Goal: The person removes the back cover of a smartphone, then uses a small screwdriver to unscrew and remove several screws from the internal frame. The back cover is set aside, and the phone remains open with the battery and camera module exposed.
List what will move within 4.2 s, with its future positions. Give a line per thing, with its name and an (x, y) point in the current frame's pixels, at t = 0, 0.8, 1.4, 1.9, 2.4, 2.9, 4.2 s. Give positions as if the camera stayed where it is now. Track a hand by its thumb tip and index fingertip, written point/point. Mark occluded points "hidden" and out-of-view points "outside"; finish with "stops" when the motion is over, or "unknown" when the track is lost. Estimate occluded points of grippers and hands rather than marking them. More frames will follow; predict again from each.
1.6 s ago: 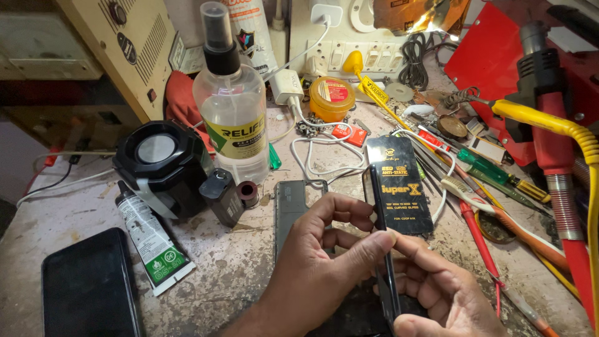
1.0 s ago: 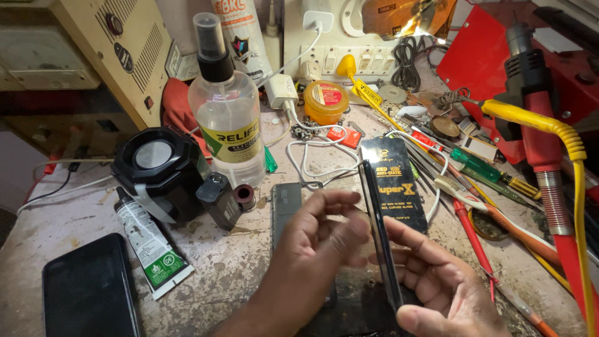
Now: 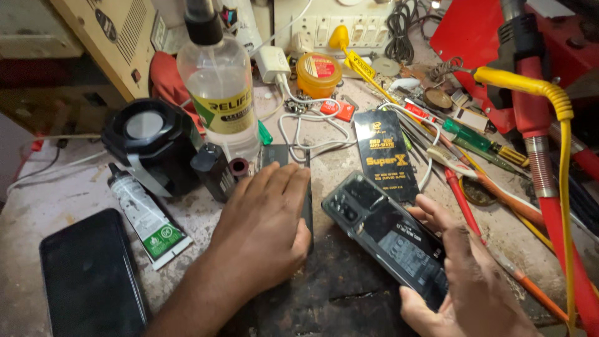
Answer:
smartphone with exposed battery: (393, 239) (368, 243) (366, 242) (358, 241) (360, 241) (367, 241) (360, 238)
gray phone back cover: (295, 192) (278, 175) (259, 176) stops
small green precision screwdriver: hidden hidden hidden (406, 113) (414, 130) (398, 82) (493, 195)
black Super X screen protector: (386, 156) (386, 156) (386, 156) (386, 156) (386, 156) (370, 108) (366, 112)
left hand: (299, 225)/(301, 169) (315, 279)/(333, 198) (326, 275)/(337, 190) (320, 278)/(326, 178) (329, 274)/(327, 193) (330, 278)/(332, 196) (345, 291)/(318, 161)
right hand: (405, 287)/(426, 202) (474, 162)/(475, 148) (407, 145)/(404, 129) (423, 124)/(409, 99) (400, 159)/(414, 144) (372, 149)/(389, 88) (496, 227)/(486, 199)

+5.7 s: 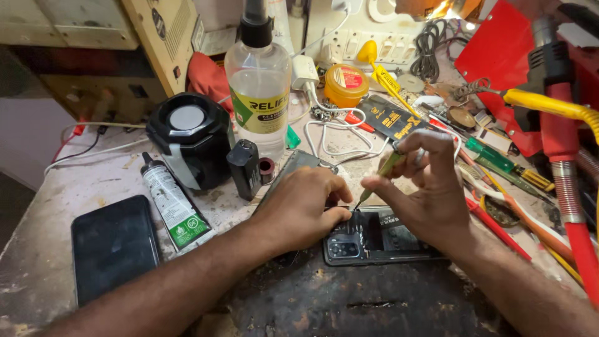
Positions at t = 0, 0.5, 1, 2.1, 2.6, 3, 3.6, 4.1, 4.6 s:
smartphone with exposed battery: (386, 234) (379, 228) (379, 228) (380, 228) (374, 227) stops
small green precision screwdriver: (384, 172) (381, 170) (381, 173) (439, 126) (366, 170) (365, 168) (364, 170) (371, 167) (361, 174)
left hand: (349, 214)/(345, 202) (347, 214)/(351, 204) (345, 214)/(353, 202) (350, 217)/(346, 211) (321, 195)/(321, 185) (341, 267)/(317, 202) (340, 272)/(324, 203) (348, 267)/(341, 193) (342, 202)/(338, 199)
right hand: (368, 183)/(400, 148) (373, 189)/(399, 153) (369, 192)/(401, 150) (418, 138)/(474, 100) (364, 186)/(390, 145) (359, 190)/(387, 147) (359, 191)/(382, 146) (352, 195)/(388, 148) (364, 194)/(383, 153)

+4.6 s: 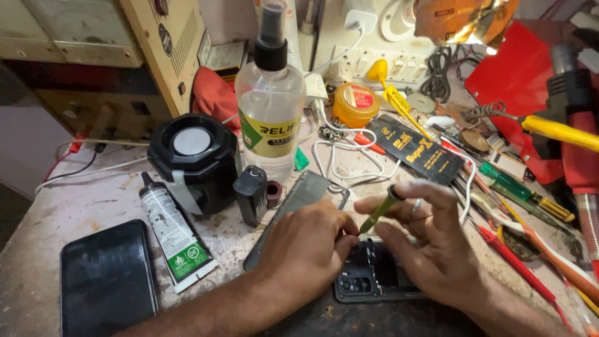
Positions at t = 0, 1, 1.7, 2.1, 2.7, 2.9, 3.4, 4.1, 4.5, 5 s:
smartphone with exposed battery: (389, 271) (389, 278) (389, 282) (401, 279) (404, 279) (399, 277) (397, 277) (391, 282) (390, 278) (393, 284)
small green precision screwdriver: (378, 212) (385, 204) (374, 210) (381, 215) (392, 212) (395, 206) (371, 213) (362, 219) (369, 214) (363, 217)
left hand: (357, 242)/(352, 237) (361, 249)/(355, 244) (361, 244)/(353, 238) (365, 248)/(357, 240) (358, 335)/(361, 200) (345, 331)/(340, 210) (357, 324)/(341, 237) (350, 310)/(338, 236) (348, 307)/(333, 236) (347, 310)/(333, 240)
right hand: (380, 234)/(404, 191) (384, 229)/(407, 183) (372, 239)/(395, 186) (377, 235)/(399, 188) (380, 233)/(409, 188) (394, 221)/(421, 181) (373, 230)/(397, 189) (364, 239)/(384, 196) (362, 234)/(393, 189) (362, 235)/(379, 191)

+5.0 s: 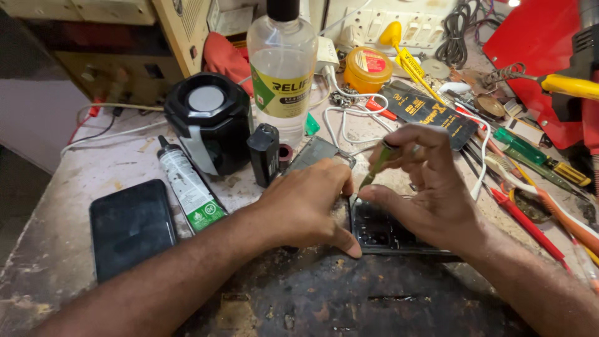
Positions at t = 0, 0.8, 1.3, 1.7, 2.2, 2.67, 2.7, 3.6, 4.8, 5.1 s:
smartphone with exposed battery: (404, 232) (400, 235) (401, 238) (413, 227) (410, 228) (410, 228) (411, 228) (413, 230) (404, 218) (407, 215)
small green precision screwdriver: (376, 167) (388, 164) (385, 167) (416, 152) (429, 180) (420, 189) (419, 188) (422, 194) (420, 195) (419, 201)
left hand: (359, 256)/(345, 193) (345, 231)/(351, 198) (345, 224)/(354, 196) (343, 217)/(355, 186) (358, 265)/(357, 191) (361, 267)/(366, 184) (361, 269)/(369, 183) (368, 276)/(384, 232) (361, 245)/(378, 211) (360, 247)/(377, 211)
right hand: (374, 186)/(394, 139) (366, 186)/(397, 132) (367, 193)/(395, 137) (404, 174)/(440, 114) (415, 208)/(455, 151) (416, 214)/(445, 166) (417, 213)/(445, 165) (416, 212)/(447, 163) (411, 223)/(445, 165) (406, 229)/(445, 179)

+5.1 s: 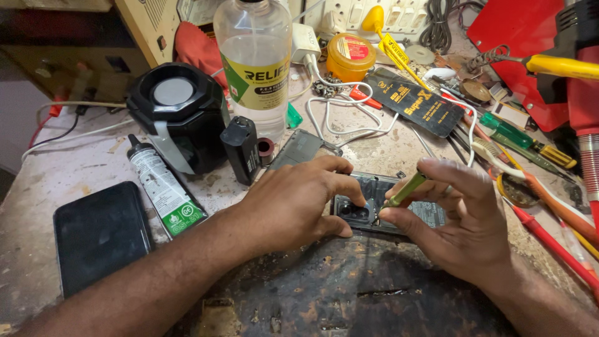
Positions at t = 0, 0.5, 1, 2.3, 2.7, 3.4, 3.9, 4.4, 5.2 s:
small green precision screwdriver: (402, 192) (402, 194) (399, 193) (374, 157) (362, 178) (361, 182) (359, 178) (359, 177) (356, 183)
left hand: (344, 241)/(361, 204) (338, 250)/(363, 202) (340, 242)/(356, 194) (334, 237)/(337, 170) (331, 236)/(336, 168) (331, 236)/(338, 169) (329, 241)/(335, 197) (331, 240)/(335, 197) (329, 232)/(340, 164)
right hand: (390, 221)/(427, 167) (396, 209)/(428, 162) (391, 213)/(422, 156) (363, 190)/(393, 122) (352, 208)/(375, 149) (343, 218)/(372, 163) (355, 209)/(369, 159) (352, 207)/(366, 153) (344, 209)/(370, 147)

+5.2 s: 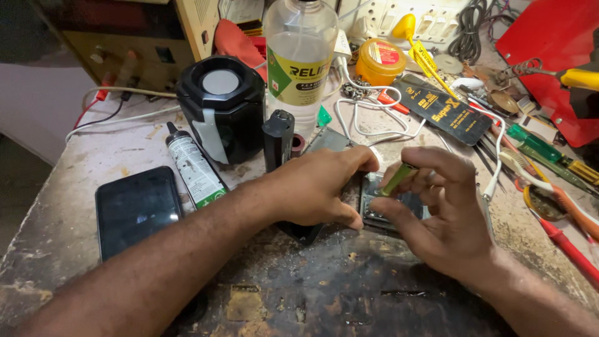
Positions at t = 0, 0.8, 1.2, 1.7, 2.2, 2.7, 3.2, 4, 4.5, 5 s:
smartphone with exposed battery: (412, 206) (417, 198) (419, 201) (419, 201) (408, 214) (411, 215) (414, 213) (440, 212) (442, 219) (447, 224)
small green precision screwdriver: (394, 180) (397, 157) (405, 160) (403, 165) (395, 165) (397, 164) (400, 165) (456, 138) (430, 164) (437, 148)
left hand: (361, 227)/(376, 162) (361, 227)/(374, 162) (364, 227)/(375, 164) (361, 229)/(363, 191) (361, 231)/(362, 191) (361, 231)/(361, 190) (372, 236)/(371, 186) (389, 228)/(382, 204) (376, 214)/(366, 213) (383, 214)/(390, 206)
right hand: (378, 205)/(413, 146) (381, 187)/(418, 129) (387, 187)/(417, 135) (388, 189)/(417, 137) (390, 188)/(411, 132) (391, 186)/(411, 125) (395, 187)/(420, 127) (438, 161)/(479, 94) (424, 167)/(436, 114) (430, 165)/(438, 117)

